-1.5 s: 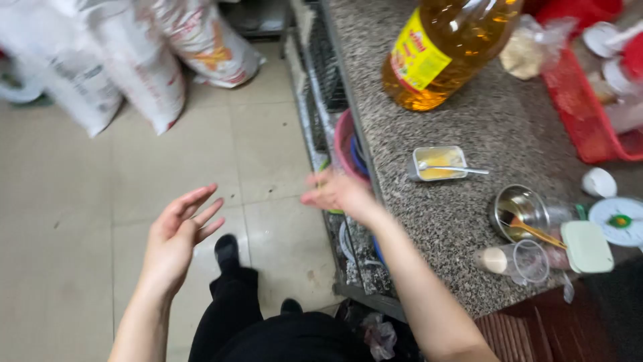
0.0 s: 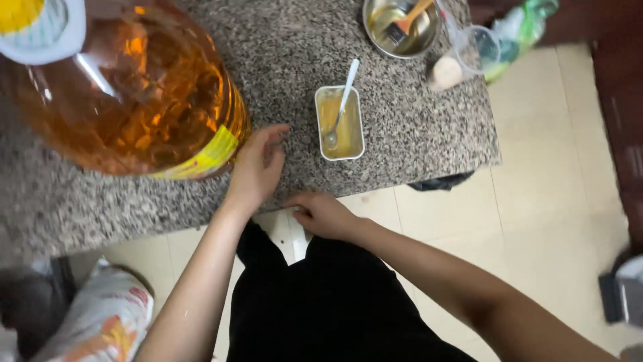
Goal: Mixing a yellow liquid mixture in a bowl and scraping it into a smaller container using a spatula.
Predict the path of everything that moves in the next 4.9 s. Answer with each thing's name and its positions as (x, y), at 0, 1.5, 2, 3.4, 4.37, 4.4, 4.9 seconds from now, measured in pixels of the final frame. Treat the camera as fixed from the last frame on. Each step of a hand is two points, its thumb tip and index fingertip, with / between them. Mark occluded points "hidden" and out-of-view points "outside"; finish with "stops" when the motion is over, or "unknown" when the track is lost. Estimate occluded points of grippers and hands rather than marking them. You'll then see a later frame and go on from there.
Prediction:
large cooking oil bottle: (131, 88) (77, 40) (5, 34) outside stops
small rectangular metal tin: (340, 123) (336, 109) (313, 85) (309, 25) (274, 17) (268, 15) (296, 103)
long metal spoon: (343, 103) (333, 88) (306, 66) outside outside outside (283, 34)
left hand: (276, 152)/(281, 130) (203, 96)/(155, 38) (148, 87)/(83, 29) (213, 89)/(227, 64) (200, 20)/outside (198, 17)/outside (248, 72)/(275, 65)
right hand: (294, 219)/(284, 209) (324, 133)/(379, 120) (308, 114)/(342, 90) (270, 96)/(369, 52) (254, 109)/(336, 47) (255, 114)/(336, 42) outside

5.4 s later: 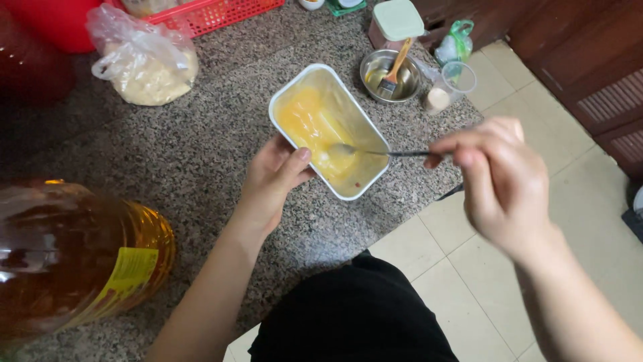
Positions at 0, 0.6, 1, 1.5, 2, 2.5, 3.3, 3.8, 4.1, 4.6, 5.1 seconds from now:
small rectangular metal tin: (329, 132) (331, 131) (330, 130) (332, 131) (327, 129) (329, 140) (324, 151) (314, 153) (321, 152) (343, 142) (333, 151)
long metal spoon: (387, 153) (372, 172) (386, 158) (375, 154) (367, 173) (359, 160) (334, 155) (319, 161) (333, 153) (389, 126) (374, 129)
left hand: (308, 150)/(309, 127) (308, 152)/(305, 123) (308, 151)/(304, 122) (311, 155)/(305, 128) (306, 155)/(300, 127) (309, 154)/(308, 136) (299, 162)/(302, 143) (289, 160)/(295, 148) (297, 157)/(302, 147) (333, 158)/(318, 140) (336, 177)/(315, 156)
right hand: (452, 150)/(437, 153) (435, 222)/(423, 206) (476, 188)/(456, 181) (456, 204)/(441, 193) (423, 231)/(415, 218) (411, 218)/(408, 204) (380, 210)/(376, 191) (363, 205)/(359, 185) (376, 193)/(371, 174) (430, 148)/(425, 139) (427, 140)/(423, 134)

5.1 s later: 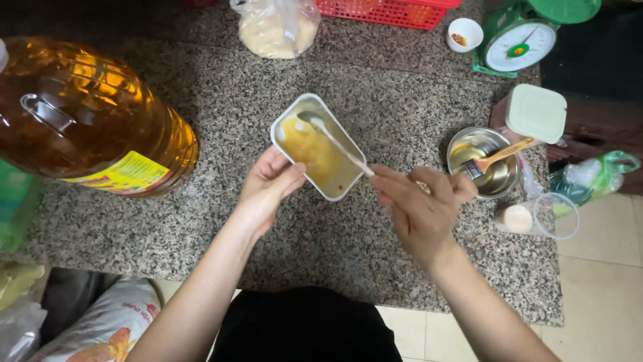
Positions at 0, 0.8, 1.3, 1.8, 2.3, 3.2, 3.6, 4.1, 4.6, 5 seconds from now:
small rectangular metal tin: (318, 147) (277, 133) (286, 137) (288, 137) (294, 142) (288, 142) (294, 144) (314, 154) (319, 163) (324, 151)
long metal spoon: (338, 144) (325, 162) (339, 173) (326, 178) (320, 183) (318, 193) (329, 185) (336, 168) (335, 173) (337, 167)
left hand: (303, 168)/(301, 141) (258, 166)/(232, 142) (267, 168)/(235, 139) (264, 166)/(239, 142) (262, 166)/(247, 130) (255, 158)/(251, 128) (262, 162)/(258, 134) (278, 161)/(286, 150) (290, 166)/(298, 170) (288, 132)/(274, 129)
right hand: (381, 185)/(378, 177) (306, 200)/(305, 186) (313, 210)/(310, 196) (301, 205)/(300, 191) (299, 213)/(297, 199) (314, 218)/(312, 206) (327, 201)/(327, 194) (346, 188)/(343, 183) (343, 180)/(349, 170) (324, 126)/(323, 120)

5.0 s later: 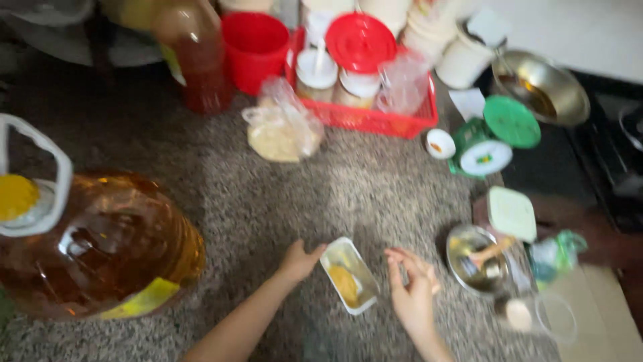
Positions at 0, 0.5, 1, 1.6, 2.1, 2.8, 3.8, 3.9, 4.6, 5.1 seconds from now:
red plastic bucket bowl: (254, 48) (254, 48) (251, 37) (277, 23) (337, 225) (319, 333) (309, 339) stops
yellow plastic spatula: hidden hidden hidden (278, 36) (325, 222) (308, 344) (322, 352) (322, 352) hidden hidden
left hand: (324, 246)/(306, 241) (242, 208)/(237, 195) (224, 211)/(232, 193) (241, 204)/(233, 190) (245, 201)/(249, 190) (226, 288)/(251, 307) outside outside outside outside
right hand: (391, 262)/(388, 254) (289, 93)/(285, 89) (264, 35)/(256, 37) (342, 67)/(319, 65) (437, 265)/(396, 249) outside outside outside outside unknown

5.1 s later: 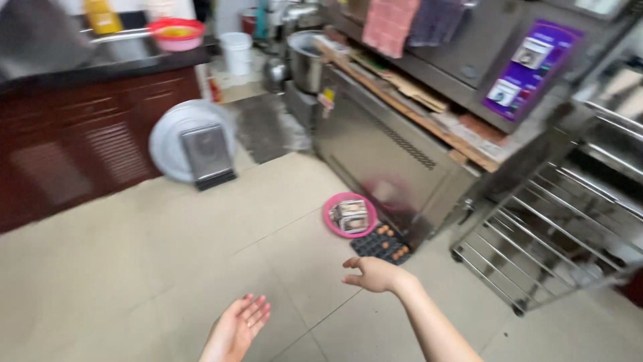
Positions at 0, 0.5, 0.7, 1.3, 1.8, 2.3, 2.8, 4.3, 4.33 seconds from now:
pink towel: (390, 25) (390, 25) (390, 25) (390, 25) (504, 38) (486, 40) outside outside outside
left hand: (244, 301)/(252, 297) (328, 161)/(334, 165) (366, 116)/(371, 123) (499, 45)/(503, 56) (550, 19)/(558, 28) outside (545, 18)/(561, 21) (536, 28)/(535, 34) (534, 28)/(536, 33)
right hand: (343, 280)/(346, 265) (421, 195)/(420, 194) (467, 175)/(466, 175) (536, 128)/(533, 130) (508, 109)/(501, 107) (485, 92)/(495, 92) (533, 53)/(542, 58) (526, 47)/(528, 45) (527, 48)/(529, 45)

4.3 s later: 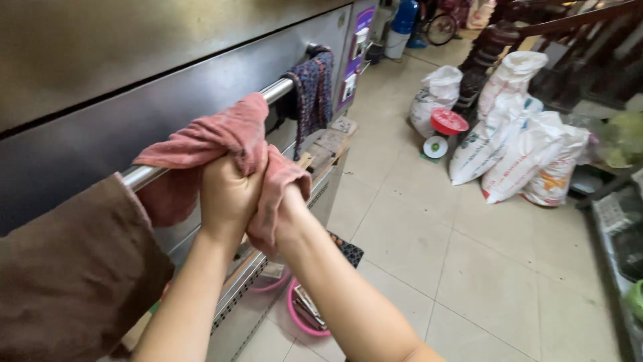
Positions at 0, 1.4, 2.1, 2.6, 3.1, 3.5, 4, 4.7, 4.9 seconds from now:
pink towel: (227, 154) (190, 193) hidden hidden hidden hidden hidden hidden hidden
left hand: (263, 152)/(257, 151) (380, 278)/(369, 229) (518, 299)/(518, 263) (574, 252)/(571, 244) outside outside outside outside outside
right hand: (262, 167)/(241, 164) (407, 261)/(408, 254) (611, 351)/(616, 350) outside outside outside outside outside outside

